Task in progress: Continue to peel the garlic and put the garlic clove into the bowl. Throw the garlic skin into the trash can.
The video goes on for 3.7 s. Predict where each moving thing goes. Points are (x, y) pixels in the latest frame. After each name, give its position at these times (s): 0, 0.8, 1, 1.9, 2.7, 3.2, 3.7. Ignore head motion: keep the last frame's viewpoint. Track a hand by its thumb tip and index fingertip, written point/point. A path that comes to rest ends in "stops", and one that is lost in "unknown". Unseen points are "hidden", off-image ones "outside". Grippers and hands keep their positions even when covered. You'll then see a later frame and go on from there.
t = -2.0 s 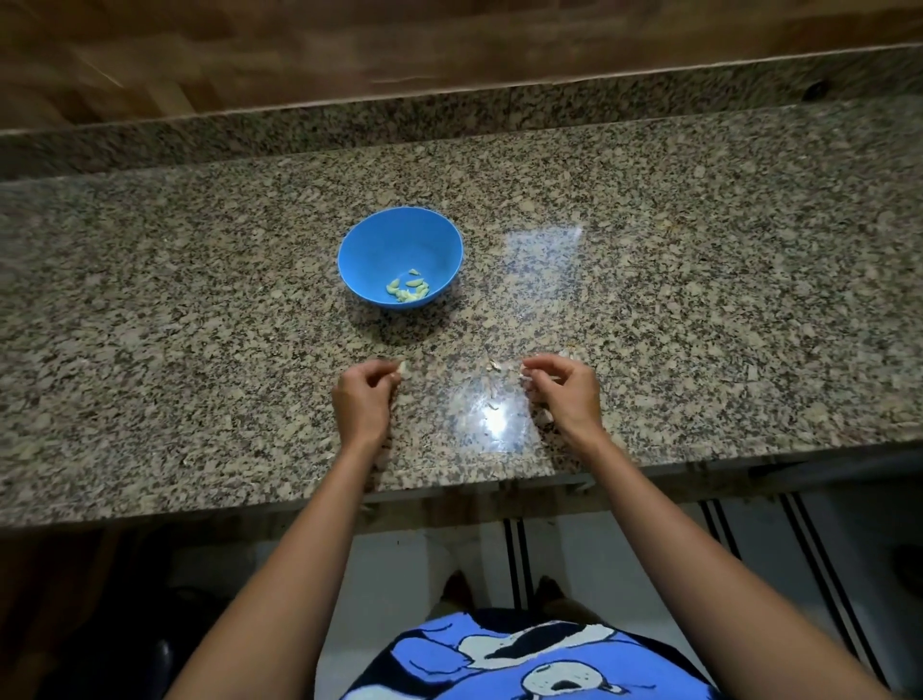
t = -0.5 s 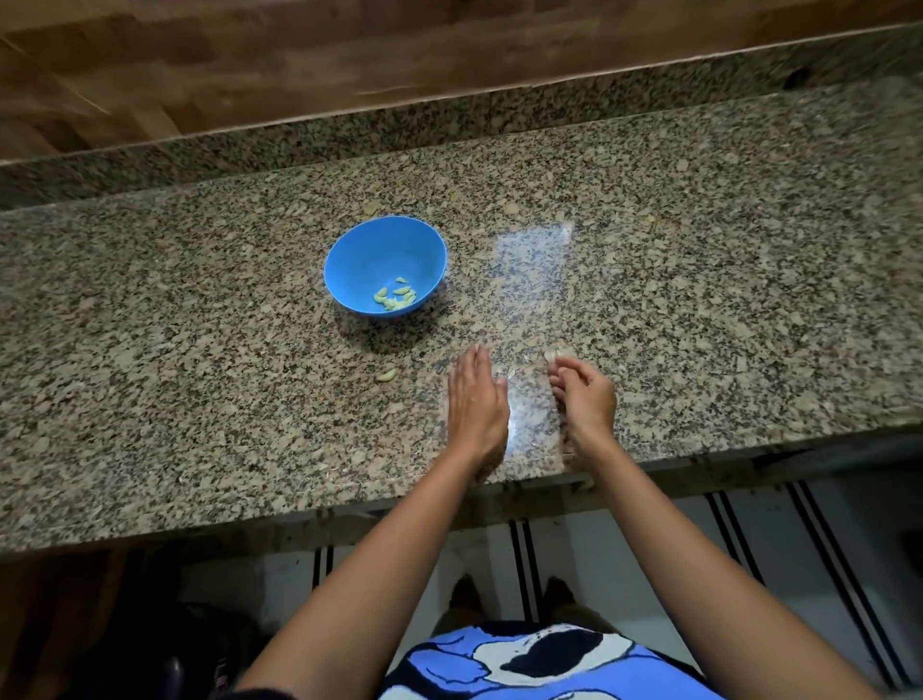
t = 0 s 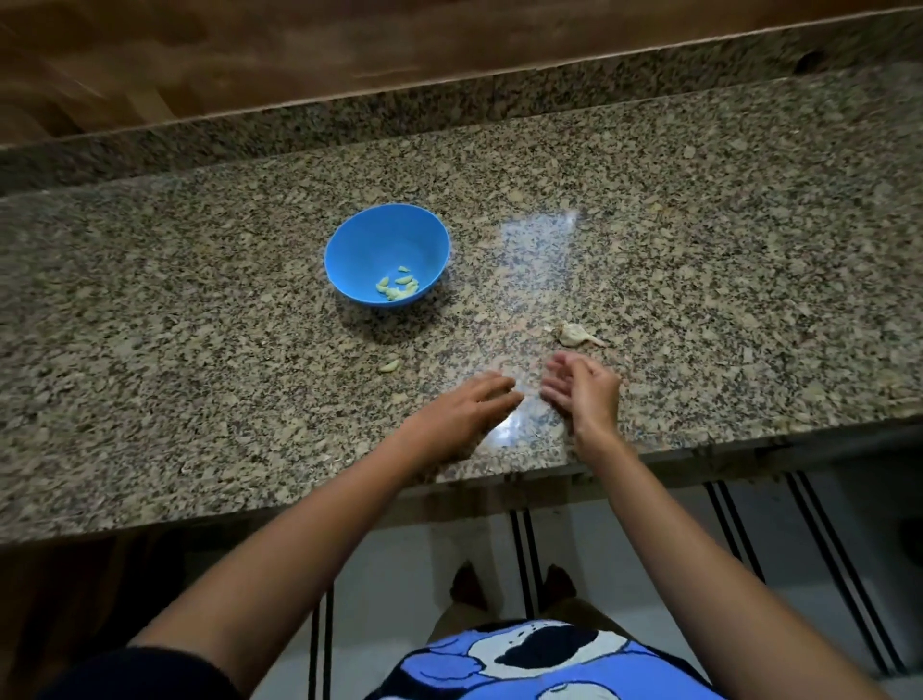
left hand: (499, 414)/(521, 385) (541, 383)/(531, 326) (549, 346)/(533, 286) (470, 442)/(485, 434) (566, 372)/(555, 332) (485, 440)/(505, 431) (363, 425)/(371, 420)
right hand: (567, 358)/(553, 354) (540, 379)/(533, 375) (586, 380)/(578, 377) (554, 382)/(550, 379) (629, 397)/(623, 395) (594, 386)/(591, 384) (437, 391)/(433, 391)

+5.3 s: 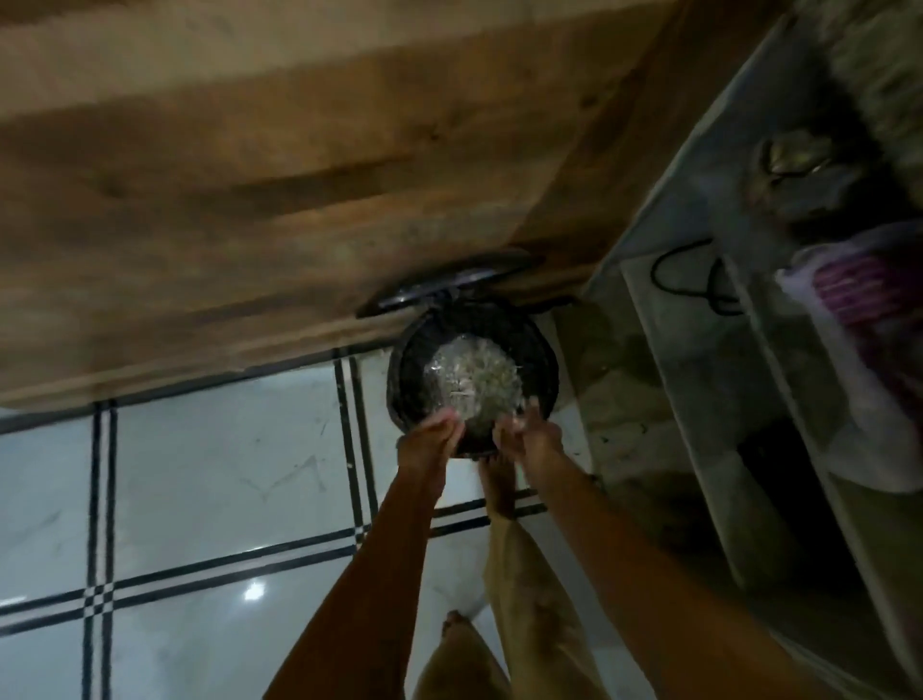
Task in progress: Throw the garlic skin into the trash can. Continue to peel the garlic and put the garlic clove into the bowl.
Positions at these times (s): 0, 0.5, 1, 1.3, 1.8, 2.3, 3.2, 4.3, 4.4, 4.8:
garlic skin scraps: (511, 424) (483, 376) hidden hidden hidden hidden hidden hidden hidden hidden
left hand: (454, 423)/(450, 411) (456, 387)/(458, 377) (747, 549)/(804, 531) outside unknown
right hand: (515, 408)/(507, 418) (487, 375)/(484, 365) outside unknown

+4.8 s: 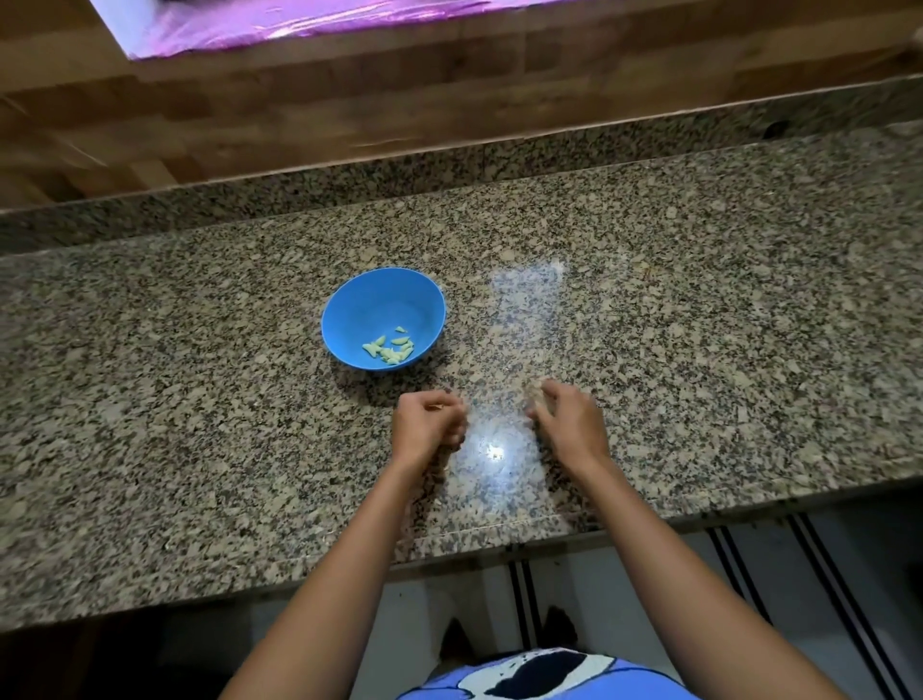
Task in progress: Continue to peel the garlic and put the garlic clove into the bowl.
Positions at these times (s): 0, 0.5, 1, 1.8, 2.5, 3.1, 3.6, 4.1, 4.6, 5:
garlic bulb: (539, 395) (556, 404) stops
left hand: (461, 408)/(462, 407) (471, 439)/(473, 440) (473, 430)/(475, 437) (475, 404)/(475, 405) (477, 419)/(478, 402) (470, 424)/(471, 414) (474, 424)/(474, 415) (475, 423)/(476, 413) (479, 417)/(476, 405) (482, 420)/(480, 403)
right hand: (530, 401)/(531, 398) (502, 403)/(508, 385) (500, 423)/(490, 426) (477, 414)/(475, 407) (483, 417)/(476, 420) (488, 423)/(484, 413) (476, 422)/(476, 415) (475, 418)/(477, 413) (482, 414)/(474, 423) (484, 415)/(477, 422)

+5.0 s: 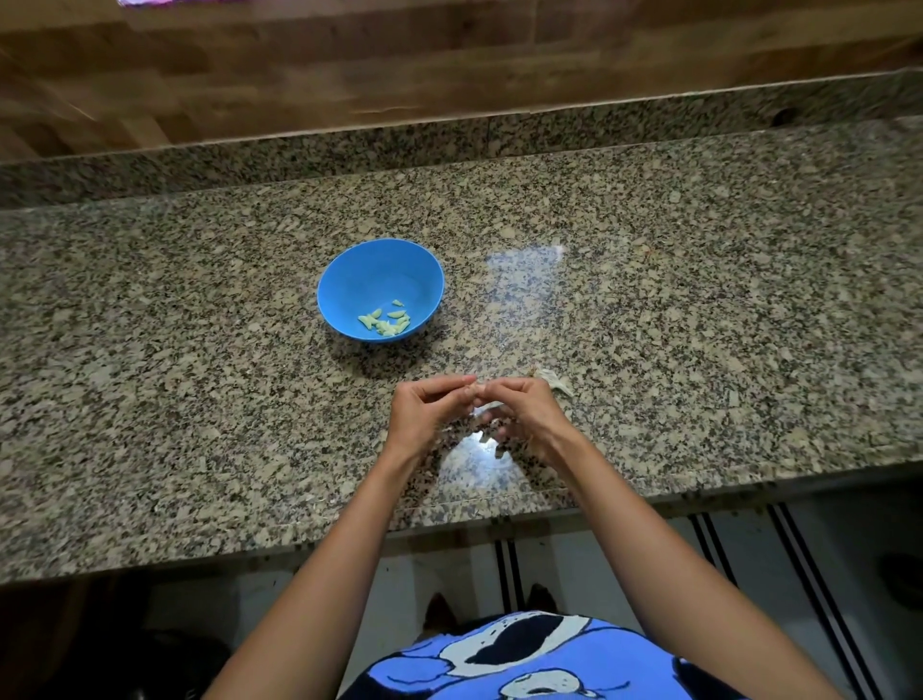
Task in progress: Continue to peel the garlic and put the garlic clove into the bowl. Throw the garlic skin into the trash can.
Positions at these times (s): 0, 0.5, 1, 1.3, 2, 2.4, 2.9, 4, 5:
garlic clove: (477, 387) (473, 383) (468, 385) (468, 387) (447, 389) (426, 391) (401, 393) (401, 393) hidden
left hand: (477, 394)/(475, 378) (473, 384)/(471, 372) (467, 389)/(462, 373) (464, 388)/(461, 375) (442, 395)/(439, 375) (417, 388)/(419, 373) (478, 477)/(501, 455) (70, 638)/(41, 643) outside
right hand: (479, 390)/(472, 396) (473, 383)/(472, 386) (468, 393)/(464, 396) (472, 391)/(463, 399) (456, 391)/(451, 390) (518, 387)/(509, 381) (529, 403)/(517, 401) (144, 569)/(115, 584) outside

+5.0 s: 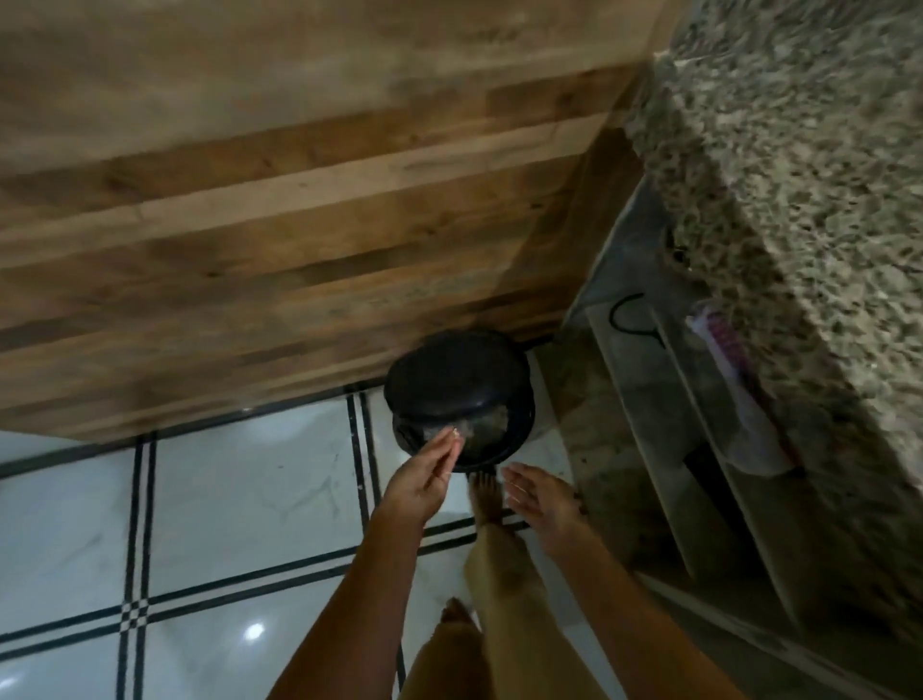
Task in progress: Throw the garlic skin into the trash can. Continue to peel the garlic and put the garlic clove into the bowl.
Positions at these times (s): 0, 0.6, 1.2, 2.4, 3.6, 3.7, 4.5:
left hand: (450, 447)/(453, 436) (454, 420)/(457, 417) outside unknown
right hand: (522, 470)/(507, 471) (485, 423)/(482, 423) outside unknown

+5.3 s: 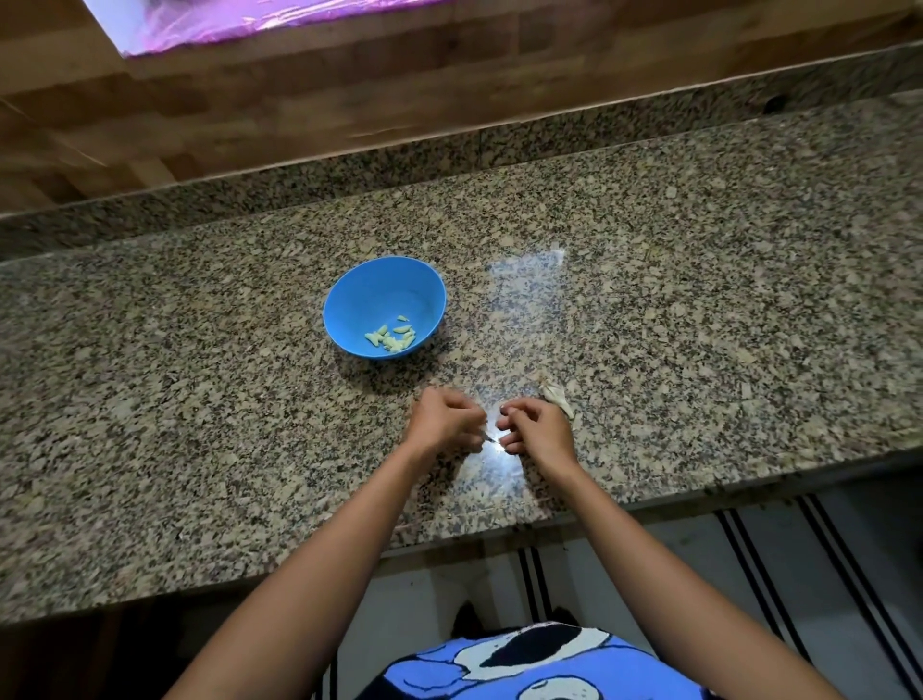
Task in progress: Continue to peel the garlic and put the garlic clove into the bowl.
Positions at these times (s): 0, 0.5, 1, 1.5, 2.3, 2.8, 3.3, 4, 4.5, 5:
garlic clove: hidden (483, 436) (476, 405) (468, 405) (469, 413) (476, 423) (480, 414) stops
left hand: (482, 418)/(482, 421) (489, 424)/(481, 428) (468, 413)/(476, 403) (466, 400)/(460, 406) (468, 405)/(464, 424) (469, 421)/(479, 430) (476, 408)/(489, 419) (482, 409)/(486, 394) (470, 408)/(473, 400) (478, 412)/(479, 404)
right hand: (513, 409)/(500, 410) (513, 410)/(501, 408) (481, 403)/(472, 390) (474, 406)/(463, 404) (472, 409)/(466, 419) (491, 418)/(483, 398) (481, 414)/(477, 408) (484, 412)/(484, 406) (488, 419)/(484, 413) (489, 410)/(491, 401)

